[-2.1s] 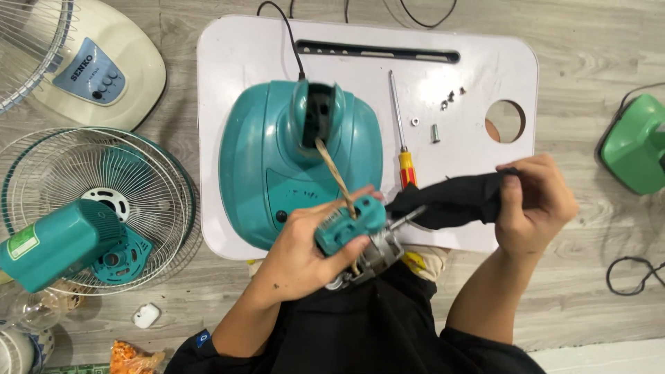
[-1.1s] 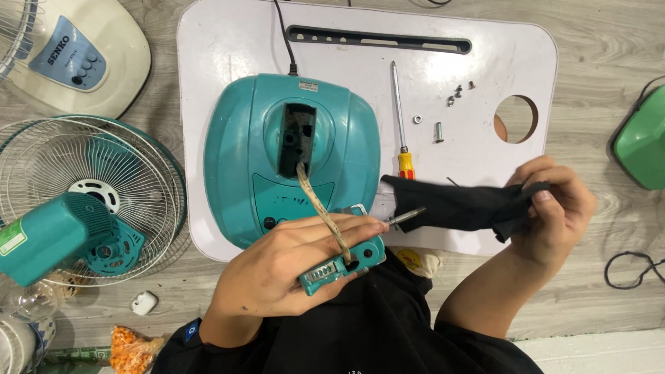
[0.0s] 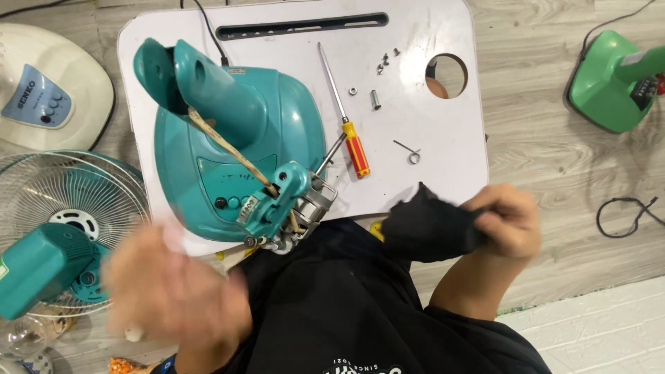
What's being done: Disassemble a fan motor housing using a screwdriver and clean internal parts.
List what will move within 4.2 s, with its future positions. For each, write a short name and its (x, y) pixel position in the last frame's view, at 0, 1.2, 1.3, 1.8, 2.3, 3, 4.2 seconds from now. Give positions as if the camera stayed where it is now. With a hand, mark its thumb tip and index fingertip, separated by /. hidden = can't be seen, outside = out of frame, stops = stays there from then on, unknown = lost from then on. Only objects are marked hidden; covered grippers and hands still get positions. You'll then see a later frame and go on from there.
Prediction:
black cloth: (431, 229) (383, 177) (389, 181) (399, 191) (393, 182) (395, 212) (408, 191)
small metal torsion spring: (412, 156) (413, 213) (414, 197) hidden hidden hidden hidden
left hand: (228, 271)/(203, 270) (379, 208)/(403, 186) (392, 213)/(417, 193) (402, 215)/(406, 196) (402, 207)/(412, 199) (410, 213)/(416, 200) (412, 202)/(422, 187)
right hand: (478, 225)/(467, 220) (413, 201)/(418, 192) (402, 203)/(414, 179) (396, 202)/(414, 202) (391, 230)/(410, 212) (408, 207)/(422, 218) (407, 201)/(417, 218)

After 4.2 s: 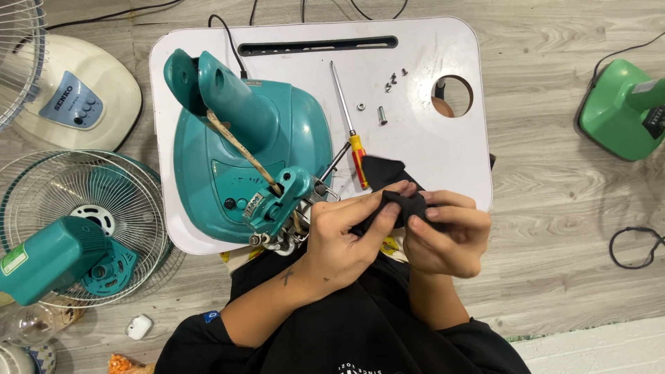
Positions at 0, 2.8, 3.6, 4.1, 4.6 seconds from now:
black cloth: (397, 195) (308, 107) (296, 161) (348, 106) (367, 227)
fan motor assembly with teal bracket: (283, 208) (283, 208) (291, 208) (290, 210) (294, 217)
left hand: (398, 204)/(407, 189) (263, 264)/(226, 202) (304, 211)/(296, 178) (302, 217)/(298, 172) (304, 218)/(302, 185)
right hand: (399, 207)/(408, 223) (309, 186)/(273, 174) (330, 159)/(291, 158) (308, 168)/(282, 167) (314, 182)/(332, 167)

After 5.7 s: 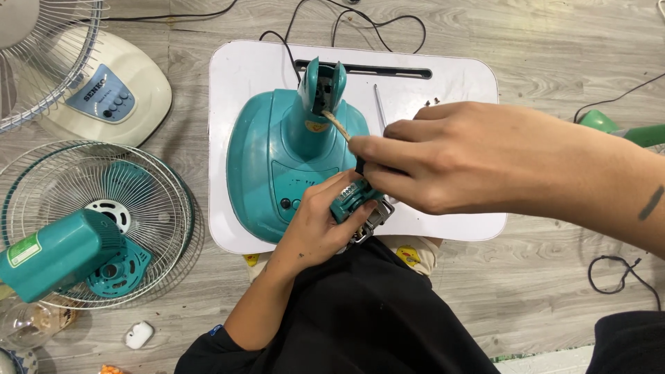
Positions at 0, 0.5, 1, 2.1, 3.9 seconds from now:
black cloth: (361, 166) (430, 209) (474, 162) (433, 179) (388, 37)
fan motor assembly with teal bracket: (359, 206) (361, 206) (361, 207) (359, 221) (359, 221)
left hand: (376, 209)/(374, 187) (376, 207)/(374, 175) (377, 213)/(378, 164) (291, 168)/(289, 165) (127, 57)/outside
right hand: (418, 157)/(394, 161) (382, 170)/(413, 151) (439, 122)/(439, 108) (435, 174)/(443, 154) outside

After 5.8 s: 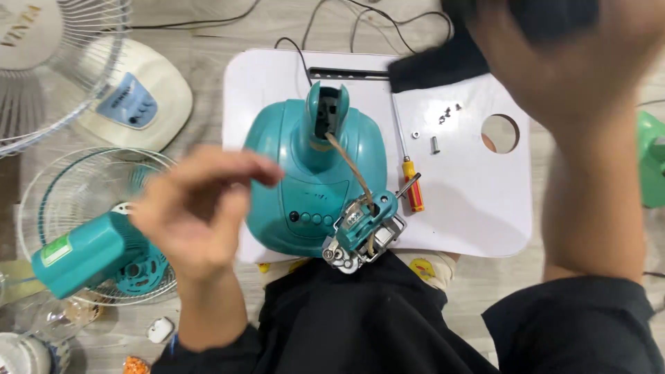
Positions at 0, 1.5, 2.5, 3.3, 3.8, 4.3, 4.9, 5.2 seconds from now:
black cloth: (462, 52) (448, 210) (396, 97) (385, 105) (386, 97) (358, 106) (394, 98) (404, 94)
fan motor assembly with teal bracket: (366, 229) (374, 231) (371, 243) stops
left hand: (258, 191)/(255, 162) (388, 238)/(388, 201) (364, 165)/(338, 99) (360, 163)/(333, 103) (363, 167)/(340, 107) (362, 164)/(335, 102) (358, 180)/(330, 88) (356, 153)/(336, 100)
right hand: (503, 34)/outside (448, 192)/(401, 179) (373, 76)/(349, 67) (384, 76)/(367, 60) (387, 81)/(362, 71) (366, 89)/(366, 73) (398, 69)/(391, 58) (407, 72)/(429, 64)

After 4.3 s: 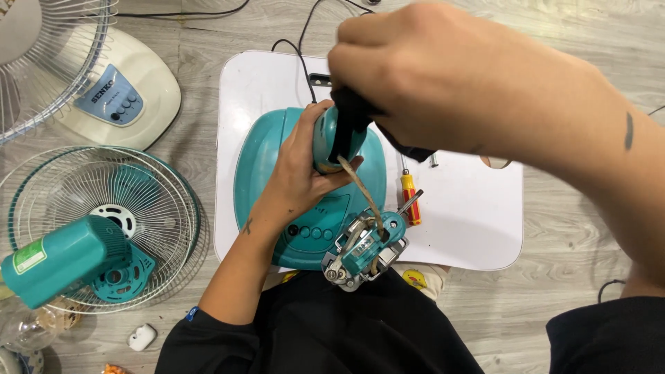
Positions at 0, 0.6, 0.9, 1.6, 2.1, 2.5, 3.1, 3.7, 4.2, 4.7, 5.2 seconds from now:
black cloth: (364, 114) (404, 107) (416, 105) (436, 100) (409, 128) (428, 143) (414, 136) (411, 175) (427, 164) (460, 197) (386, 171)
teal fan base with neck: (310, 187) (307, 197) (312, 206) (312, 206) (312, 206) (299, 199) (303, 189) (307, 188) (308, 204) (330, 203) (330, 203)
left hand: (360, 170)/(335, 104) (358, 192)/(331, 90) (362, 172)/(344, 114) (310, 113)/(307, 110) (272, 71)/(254, 74) (189, 82)/(190, 10) (358, 198)/(365, 115) (359, 200)/(361, 120) (358, 203)/(354, 114) (340, 193)/(355, 190) (287, 201)/(305, 187)
right hand: (373, 96)/(376, 79) (410, 75)/(405, 63) (421, 79)/(449, 75) (453, 66)/(474, 62) (418, 110)/(392, 98) (412, 109)/(382, 101) (420, 114)/(398, 115) (399, 136)/(392, 128) (458, 140)/(414, 123) (471, 203)/(477, 184) (407, 168)/(384, 159)

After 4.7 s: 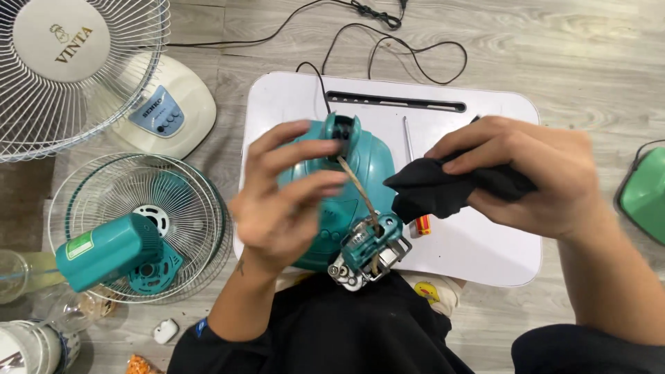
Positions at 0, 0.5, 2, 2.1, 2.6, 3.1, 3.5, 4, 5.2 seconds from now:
black cloth: (442, 187) (377, 166) (536, 161) (562, 157) (522, 175) (457, 210) (514, 199) (612, 200) (538, 224)
left hand: (332, 181)/(341, 175) (293, 195)/(310, 183) (397, 268)/(406, 257) (389, 270)/(396, 254) (308, 235)/(356, 203) (408, 264)/(416, 250) (408, 279)/(424, 263) (358, 276)/(366, 265) (429, 295)/(439, 283)
right hand: (454, 194)/(454, 174) (398, 164)/(373, 153) (580, 120)/(632, 128) (610, 112)/(658, 116) (606, 116)/(650, 116) (486, 182)/(485, 188) (532, 170)/(577, 177) outside (569, 201)/(611, 218)

